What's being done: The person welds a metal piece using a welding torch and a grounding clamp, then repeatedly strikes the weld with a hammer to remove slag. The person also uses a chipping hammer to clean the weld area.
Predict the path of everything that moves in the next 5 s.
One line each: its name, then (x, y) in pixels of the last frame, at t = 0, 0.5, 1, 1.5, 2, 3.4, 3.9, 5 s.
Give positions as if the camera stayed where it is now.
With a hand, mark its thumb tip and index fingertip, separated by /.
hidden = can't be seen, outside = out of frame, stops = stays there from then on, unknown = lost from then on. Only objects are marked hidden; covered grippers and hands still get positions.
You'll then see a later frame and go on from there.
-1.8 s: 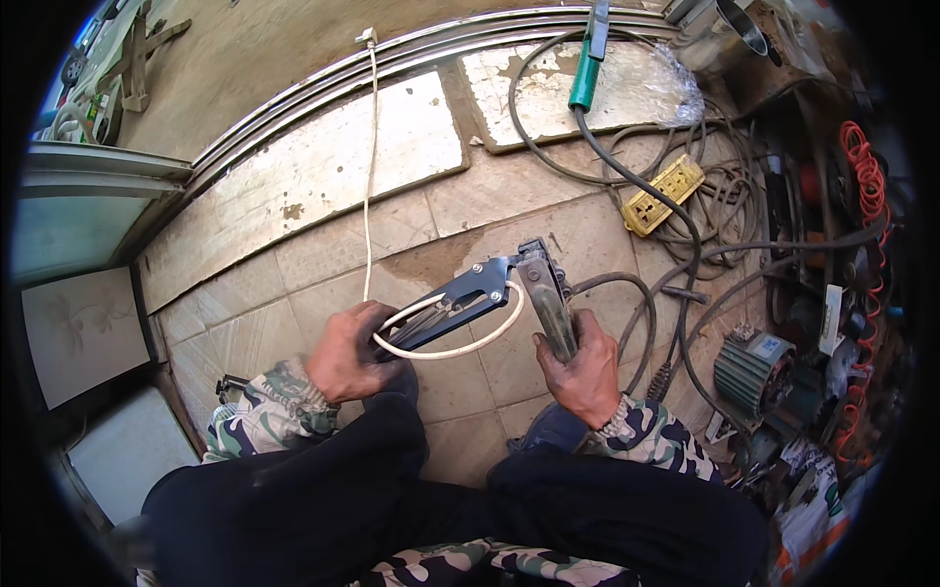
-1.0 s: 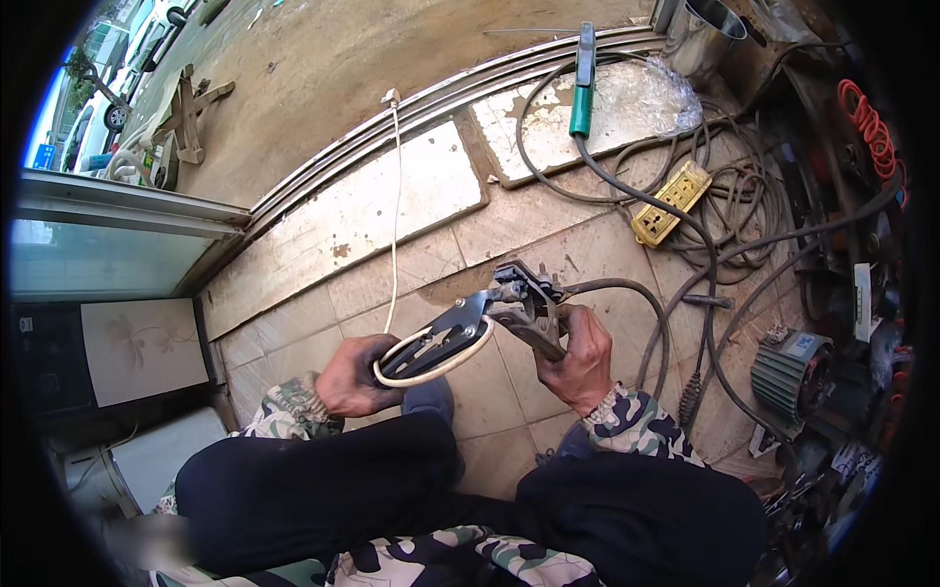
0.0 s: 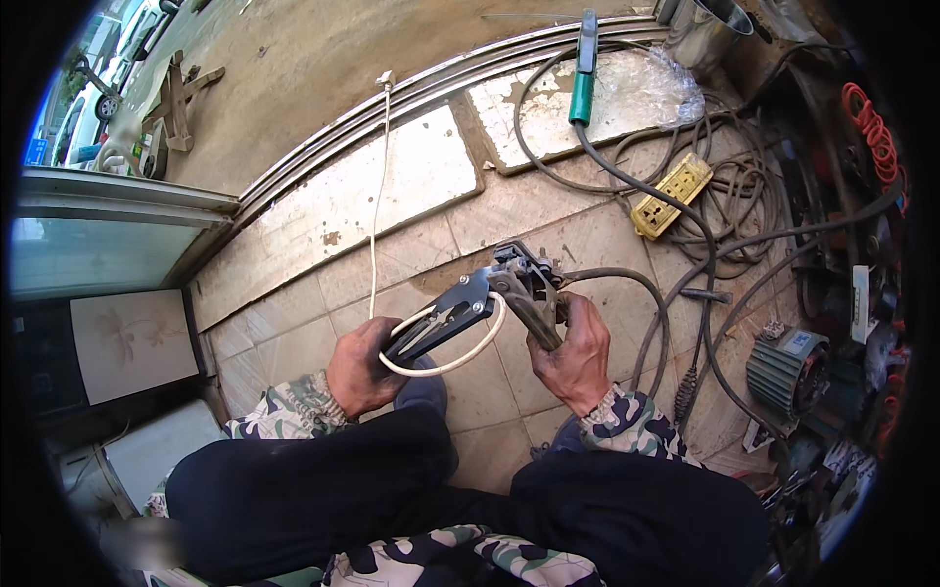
black swing-arm lamp with white cord: (438, 317) (425, 343) (412, 303) (415, 312) (418, 323) (421, 329) (426, 334) (380, 327)
metal grounding clamp: (527, 293) (540, 285) (533, 288) (538, 300) (538, 296) (537, 287) (525, 283) (496, 305)
left hand: (411, 360)/(405, 327) (395, 390)/(401, 360) (368, 374)/(389, 355) (375, 374)/(400, 358) (394, 386)/(404, 365) (407, 379)/(406, 362) (413, 378)/(407, 362) (372, 378)/(375, 358)
right hand: (535, 328)/(557, 300) (545, 297)/(566, 263) (560, 348)/(583, 312) (569, 351)/(589, 320) (567, 334)/(584, 291) (599, 370)/(625, 342) (612, 370)/(622, 354) (583, 380)/(589, 367)

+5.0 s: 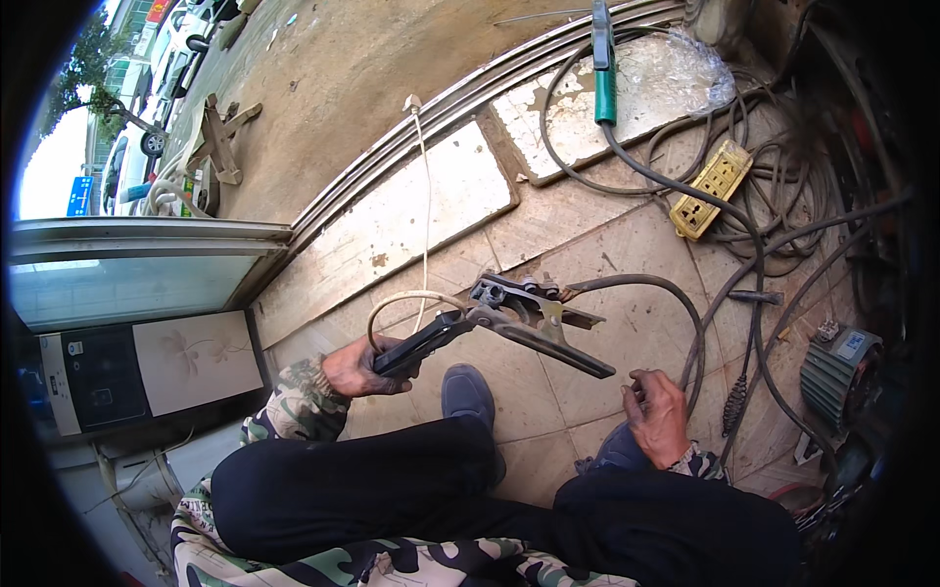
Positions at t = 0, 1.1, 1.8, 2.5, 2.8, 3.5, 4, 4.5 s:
black swing-arm lamp with white cord: (421, 343) (422, 338) (422, 339) (444, 359) (448, 354) (457, 340) stops
metal grounding clamp: (535, 318) (533, 333) (534, 340) (546, 318) (547, 314) (545, 301) stops
left hand: (413, 392)/(418, 372) (407, 388)/(415, 372) (408, 385)/(415, 369) (431, 395)/(436, 375) (435, 386)/(433, 376) (443, 379)/(441, 366) (446, 383)/(446, 368) (449, 384)/(450, 367)
right hand: (627, 392)/(633, 378) (619, 386)/(624, 372) (612, 389)/(619, 374) (613, 391)/(619, 376) (614, 392)/(621, 377) (611, 395)/(618, 382) stops

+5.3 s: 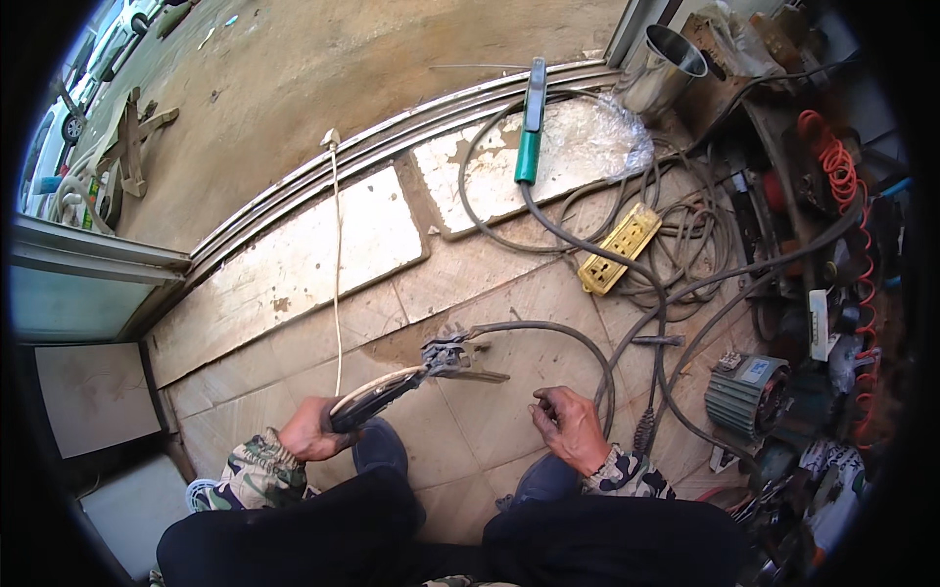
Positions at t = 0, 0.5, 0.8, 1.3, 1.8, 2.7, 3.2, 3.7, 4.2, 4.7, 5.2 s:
black swing-arm lamp with white cord: (376, 399) (386, 400) (381, 401) (341, 405) (341, 401) (349, 406) (361, 396) (387, 428) (399, 428) (400, 425) (411, 427)
metal grounding clamp: (458, 355) (466, 354) (466, 358) (446, 386) (443, 390) (448, 387) (456, 381) (474, 383) (450, 350) (444, 353) (463, 349)
left hand: (361, 439)/(363, 420) (366, 437)/(366, 420) (360, 442)/(364, 422) (328, 452)/(335, 428) (328, 451)/(334, 430) (340, 450)/(342, 432) (347, 442)/(348, 425) (365, 459)/(366, 441) (364, 461)/(361, 433) (365, 458)/(364, 426) (371, 459)/(372, 427)
right hand: (533, 410)/(537, 398) (523, 375)/(533, 352) (478, 393)/(489, 344) (470, 428)/(482, 389) (470, 435)/(490, 407) (474, 428)/(490, 392) (478, 419)/(491, 384) (488, 411)/(500, 360) (495, 398)/(507, 358) (546, 313)/(556, 295) (529, 141)/(541, 149)

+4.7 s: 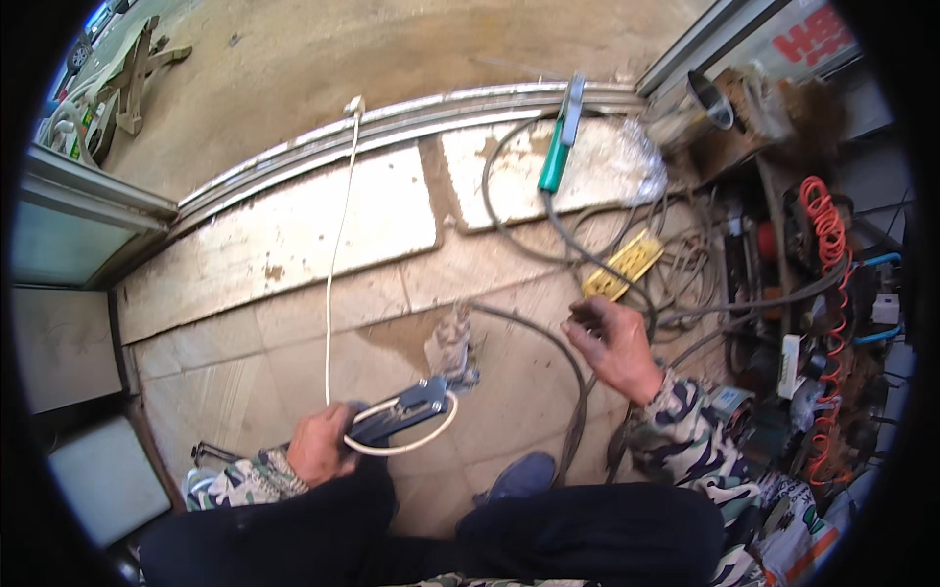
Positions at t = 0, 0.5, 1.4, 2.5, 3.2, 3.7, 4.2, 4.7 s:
black swing-arm lamp with white cord: (397, 414) (407, 417) (407, 380) (371, 323) (378, 355) (365, 360) (369, 345) (361, 339)
metal grounding clamp: (451, 346) (469, 345) (462, 312) (464, 298) (482, 398) (465, 354) (467, 342) (454, 349)
green-handled welding electrode holder with rod: (562, 136) (572, 137) (832, 387) (741, 391) (728, 386) (720, 407) (664, 434) (629, 425)
left hand: (356, 444)/(360, 412) (362, 446)/(367, 413) (368, 419)/(365, 388) (346, 372)/(347, 358) (341, 392)/(339, 382) (339, 393)/(340, 381) (346, 379)/(342, 369) (347, 378)/(337, 366)
right hand: (564, 323)/(573, 307) (562, 153)/(570, 162) (772, 443)/(787, 399) (705, 439)/(713, 412) (678, 429)/(691, 424) (674, 438)/(687, 431) (616, 450)/(624, 444) (590, 447)/(598, 443)

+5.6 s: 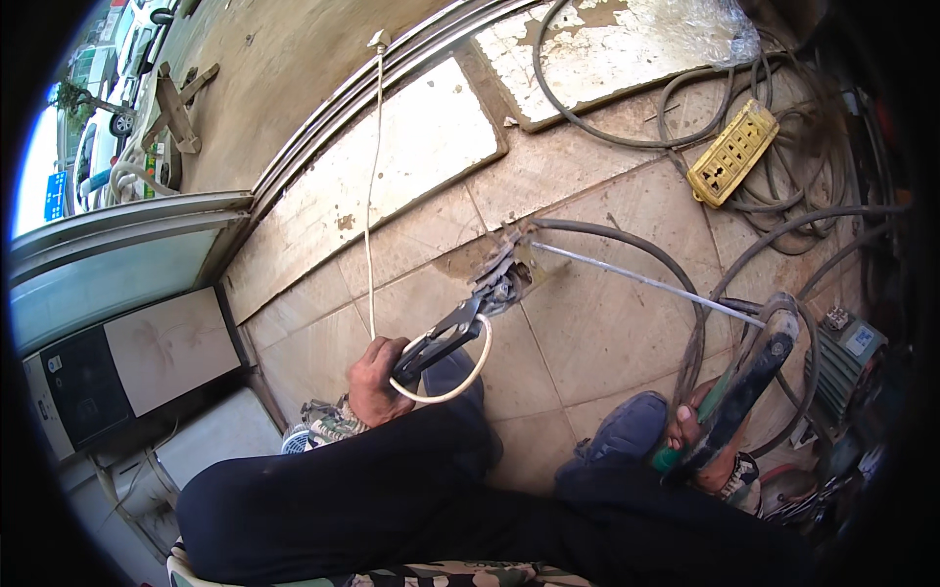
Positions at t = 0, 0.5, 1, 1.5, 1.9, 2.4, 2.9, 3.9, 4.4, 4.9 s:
black swing-arm lamp with white cord: (438, 339) (440, 326) (437, 319) (423, 306) (405, 290) (409, 283) stops
metal grounding clamp: (504, 270) (503, 246) (502, 243) (495, 231) (498, 231) stops
green-handled welding electrode holder with rod: (734, 389) (748, 416) (734, 408) (728, 399) (727, 383) (719, 375) (708, 370) stops
left hand: (411, 367)/(409, 339) (414, 363)/(412, 329) (409, 354)/(409, 326) (407, 336)/(406, 317) (396, 323)/(392, 312) stops
right hand: (676, 412)/(694, 398) (687, 422)/(701, 420) (677, 419)/(690, 415) (673, 406)/(688, 403) (668, 400)/(681, 394) (664, 389)/(679, 381) (652, 392)/(672, 381) (648, 388)/(665, 386) (650, 385)/(667, 381) (650, 385)/(663, 394)

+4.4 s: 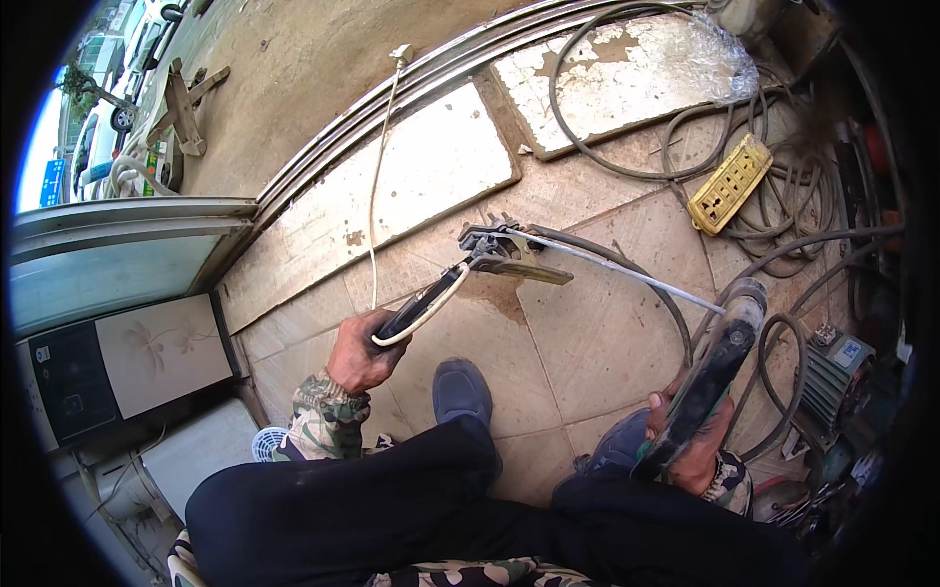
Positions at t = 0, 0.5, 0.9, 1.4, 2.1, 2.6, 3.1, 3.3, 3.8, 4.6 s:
black swing-arm lamp with white cord: (419, 304) (420, 303) (421, 304) (429, 318) (462, 353) (437, 326) (407, 313) (442, 303) (469, 311) (451, 317)
metal grounding clamp: (510, 254) (511, 252) (510, 252) (506, 260) (529, 289) (509, 268) (485, 261) (511, 251) (525, 255) (519, 252)
green-handled welding electrode holder with rod: (707, 377) (708, 378) (707, 379) (741, 306) (654, 36) (638, 44) stops
chipping hammer with spring handle: hidden hidden hidden hidden hidden hidden (732, 385) (728, 366) (726, 371) (679, 335)
left hand: (404, 338)/(403, 325) (406, 338)/(404, 325) (408, 339)/(405, 327) (407, 350)/(409, 332) (429, 388)/(429, 355) (414, 357)/(413, 337) (412, 353)/(397, 323) (435, 347)/(418, 307) (441, 351)/(440, 324) (427, 355)/(423, 334)
right hand: (651, 399)/(668, 396) (652, 399)/(665, 407) (654, 397)/(666, 406) (706, 312)/(710, 314) (628, 23)/(636, 33) (690, 239)/(695, 219) (691, 413)/(703, 412) (706, 383)/(718, 385) (716, 368)/(723, 374) (657, 387)/(660, 352)

